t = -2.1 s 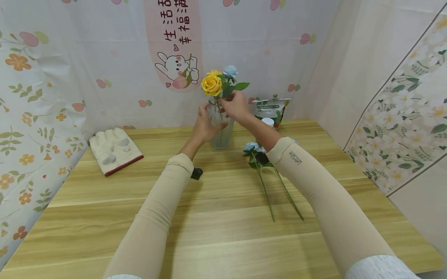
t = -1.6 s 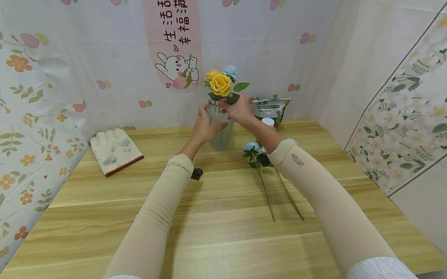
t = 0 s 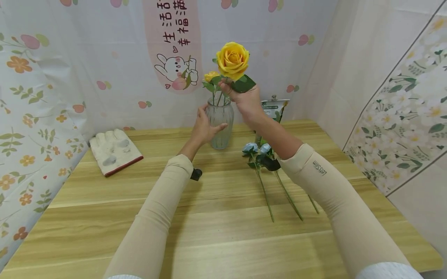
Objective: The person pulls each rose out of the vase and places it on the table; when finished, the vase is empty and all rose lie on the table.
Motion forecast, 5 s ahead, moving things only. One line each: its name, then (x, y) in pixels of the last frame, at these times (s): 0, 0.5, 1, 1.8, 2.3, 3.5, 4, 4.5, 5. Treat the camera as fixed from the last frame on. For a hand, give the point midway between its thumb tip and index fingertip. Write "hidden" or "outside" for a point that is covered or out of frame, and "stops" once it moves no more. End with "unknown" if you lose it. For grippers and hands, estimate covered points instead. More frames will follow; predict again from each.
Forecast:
yellow rose: (230, 79) (240, 68) (243, 95) (241, 139) (242, 154) (241, 172) stops
right hand: (225, 80) (236, 89) (242, 116) (243, 151) (245, 163) (244, 178) stops

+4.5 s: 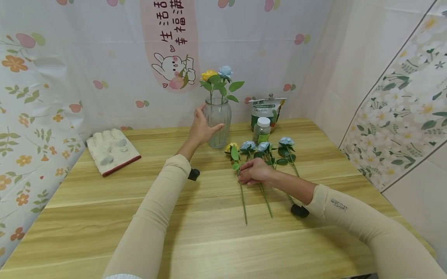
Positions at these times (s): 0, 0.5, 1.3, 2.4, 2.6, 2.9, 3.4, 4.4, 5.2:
yellow rose: (211, 90) (211, 90) (211, 90) (211, 90) (211, 90) (211, 90) (209, 92) (207, 95) (220, 93)
right hand: (241, 175) (240, 173) (248, 163) (227, 111) (222, 103) (218, 98) (208, 101) (208, 102) (214, 100)

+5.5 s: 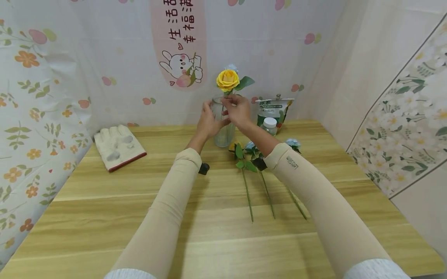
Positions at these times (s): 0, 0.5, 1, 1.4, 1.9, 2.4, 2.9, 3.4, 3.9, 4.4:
yellow rose: (227, 94) (229, 94) (238, 90) (247, 84) (252, 88) (275, 83) (297, 105) (310, 130) (318, 142) (321, 152)
right hand: (223, 98) (226, 99) (229, 96) (233, 88) (237, 90) (259, 97) (290, 116) (310, 137) (318, 145) (324, 153)

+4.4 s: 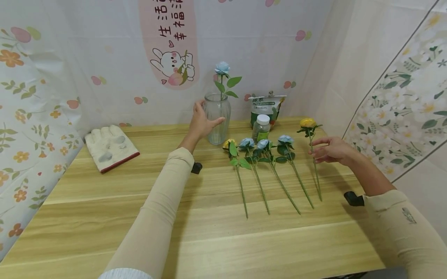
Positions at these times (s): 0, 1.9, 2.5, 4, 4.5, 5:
yellow rose: (312, 148) (299, 147) stops
light blue rose: (221, 86) (221, 86) (221, 86) (211, 83) (203, 88) (201, 88)
right hand: (316, 149) (313, 144) (285, 131) (217, 99) (212, 97) (209, 100)

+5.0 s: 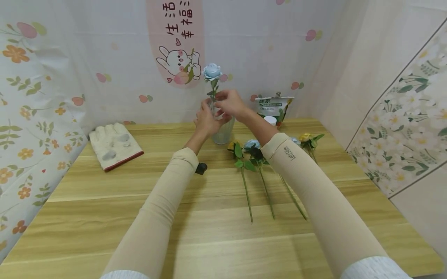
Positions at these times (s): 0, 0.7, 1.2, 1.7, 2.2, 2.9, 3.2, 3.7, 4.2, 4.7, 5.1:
light blue rose: (214, 90) (219, 92) (221, 92) (228, 91) (229, 92) (241, 70) (242, 67) (259, 61) (247, 114) (235, 152) (230, 165)
right hand: (216, 100) (220, 98) (222, 98) (226, 98) (226, 98) (232, 82) (235, 77) (249, 83) (246, 131) (239, 160) (234, 172)

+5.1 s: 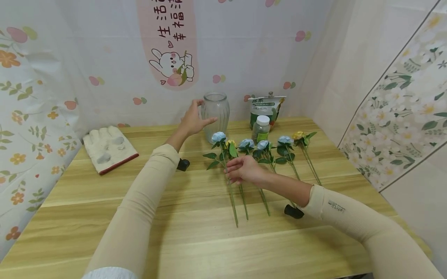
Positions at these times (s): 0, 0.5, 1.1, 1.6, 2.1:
light blue rose: (224, 164) (222, 169) (219, 171) stops
left hand: (212, 108) (212, 108) (207, 114) (204, 120) unknown

